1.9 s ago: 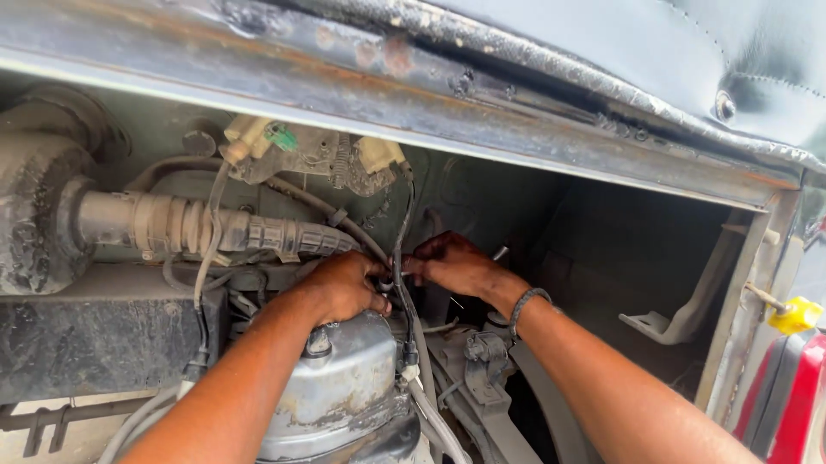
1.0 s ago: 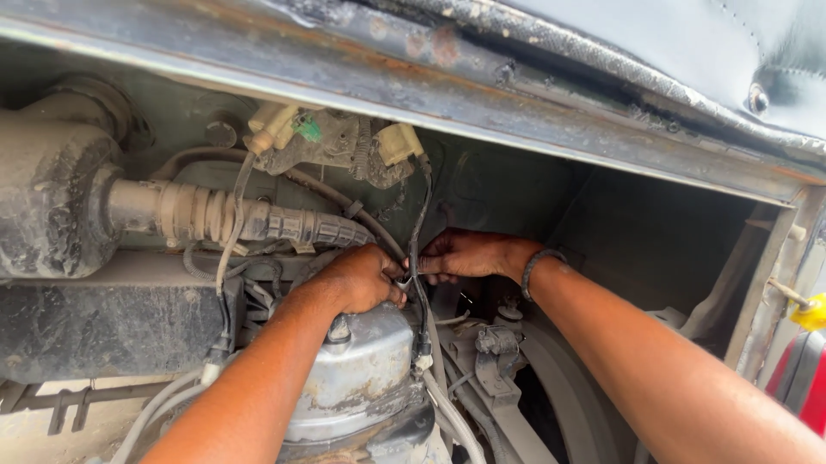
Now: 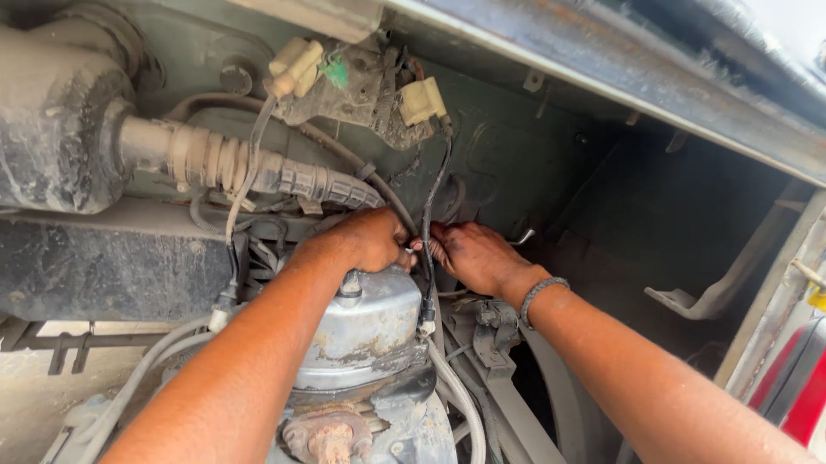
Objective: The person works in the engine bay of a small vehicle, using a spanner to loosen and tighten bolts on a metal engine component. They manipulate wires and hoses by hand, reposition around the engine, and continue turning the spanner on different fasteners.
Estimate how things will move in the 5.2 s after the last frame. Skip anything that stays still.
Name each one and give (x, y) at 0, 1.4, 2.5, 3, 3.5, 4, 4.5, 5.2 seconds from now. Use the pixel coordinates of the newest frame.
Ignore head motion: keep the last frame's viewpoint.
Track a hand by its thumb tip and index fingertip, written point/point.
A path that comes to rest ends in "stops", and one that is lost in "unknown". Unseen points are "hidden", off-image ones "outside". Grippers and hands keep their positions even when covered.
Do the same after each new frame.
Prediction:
silver offset ring spanner: (467, 244) (540, 349) (500, 383) (499, 383) (500, 380) (463, 337) (454, 339) (458, 346)
metal socket with extension: hidden (417, 272) (447, 310) (442, 313) (443, 306) (440, 296) (443, 299) (437, 304)
left hand: (410, 268)/(406, 251) (419, 240)/(413, 239) (465, 285)/(453, 275) (465, 288)/(450, 273) (461, 295)/(456, 273) (458, 281)/(452, 265) (460, 282)/(438, 276) (456, 284)/(433, 279)
right hand: (424, 244)/(427, 242) (574, 338)/(530, 381) (525, 363)/(495, 408) (521, 364)/(496, 408) (525, 362)/(497, 406) (428, 331)/(432, 308) (424, 335)/(425, 320) (431, 337)/(423, 321)

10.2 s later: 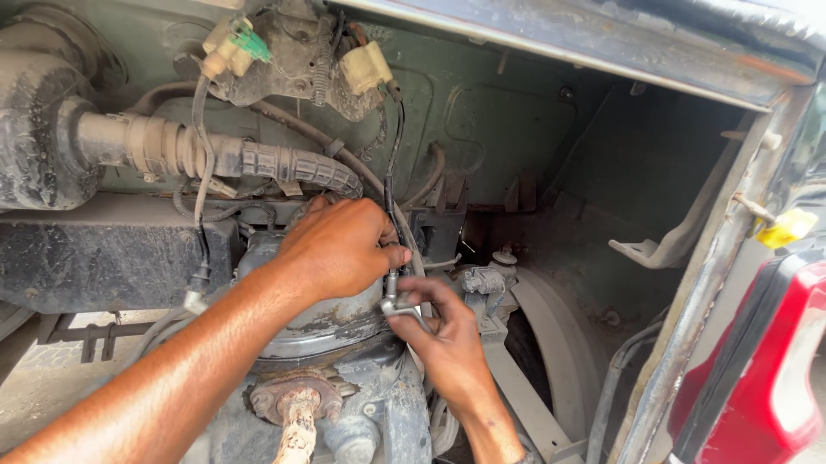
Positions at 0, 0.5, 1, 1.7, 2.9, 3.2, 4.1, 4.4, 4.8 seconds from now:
silver offset ring spanner: (418, 318) (456, 238) (420, 240) (430, 214) (443, 227) (418, 224) (414, 230) (500, 248) (474, 221)
metal socket with extension: (391, 282) (390, 252) hidden hidden hidden hidden hidden hidden (391, 254)
left hand: (408, 261)/(383, 263) (399, 278)/(375, 250) (401, 271)/(367, 254) (401, 276)/(373, 251) (403, 279)/(369, 247) (400, 283)/(377, 260) (401, 282)/(369, 246) stops
right hand: (396, 317)/(397, 295) (413, 233)/(403, 223) (380, 249)/(390, 241) (386, 252)/(389, 241) (386, 242)/(408, 240) (388, 254)/(389, 248) (388, 257)/(391, 248) (383, 261)/(395, 244) (389, 230)/(394, 230)

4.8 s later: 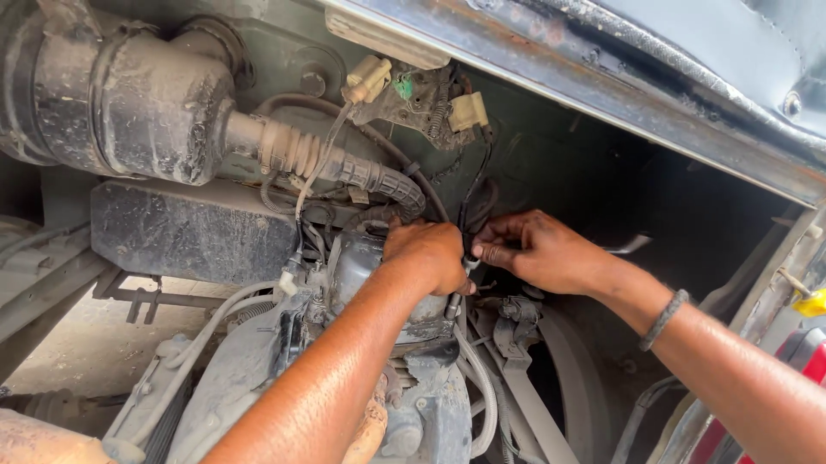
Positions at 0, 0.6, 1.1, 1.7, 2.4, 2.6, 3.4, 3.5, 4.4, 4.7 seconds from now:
silver offset ring spanner: (555, 253) (522, 250) (574, 286) (529, 250) (511, 250) (514, 255) (546, 265) (545, 272) (554, 253) (527, 239)
left hand: (471, 296)/(443, 255) (476, 295)/(446, 259) (471, 297)/(449, 268) (471, 297)/(447, 259) (480, 291)/(452, 265) (480, 293)/(457, 273) (477, 287)/(464, 274) (476, 297)/(467, 278) (476, 295)/(469, 256) (476, 294)/(465, 259)
right hand: (479, 247)/(477, 248) (472, 266)/(465, 271) (467, 280)/(477, 274) (476, 248)/(481, 258) (479, 275)/(485, 260) (473, 272)/(488, 265) (479, 276)/(511, 281) (478, 271)/(510, 275) (503, 238)/(504, 258) (488, 239)/(501, 262)

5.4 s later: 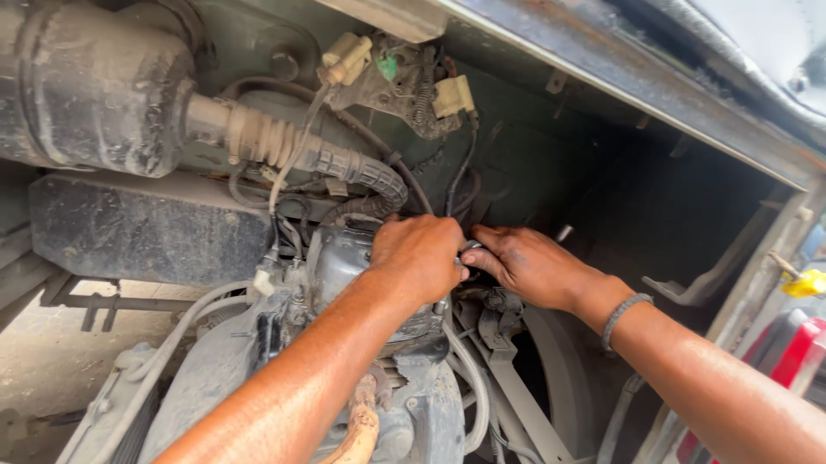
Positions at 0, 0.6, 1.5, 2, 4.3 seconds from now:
silver offset ring spanner: (514, 241) (510, 243) (482, 368) (484, 361) (482, 372)
metal socket with extension: hidden hidden (379, 177) (289, 231) (315, 227)
left hand: (463, 276)/(446, 261) (459, 277)/(454, 256) (403, 149)/(400, 139) (307, 214)/(295, 199) (318, 208)/(322, 198)
right hand: (463, 260)/(481, 256) (462, 252)/(480, 246) (493, 349)/(482, 377) (498, 340)/(491, 355) (494, 348)/(489, 364)

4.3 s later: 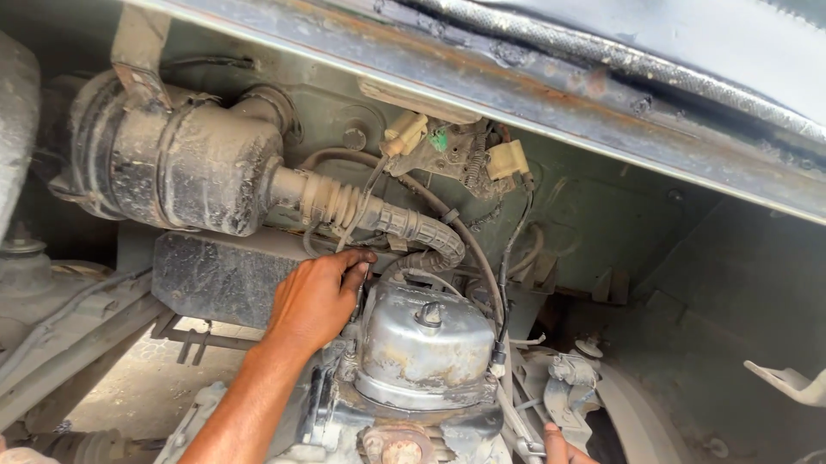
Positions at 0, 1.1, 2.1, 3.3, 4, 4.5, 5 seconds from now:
metal socket with extension: (361, 286) (356, 292) (363, 274) (365, 271) (365, 280) (363, 272) (362, 263)
left hand: (365, 268)/(370, 258) (368, 268)/(364, 242) (365, 265)/(371, 256) (364, 267)/(370, 250) (360, 274)/(369, 258) (372, 260)/(371, 254) (378, 266)/(362, 256)

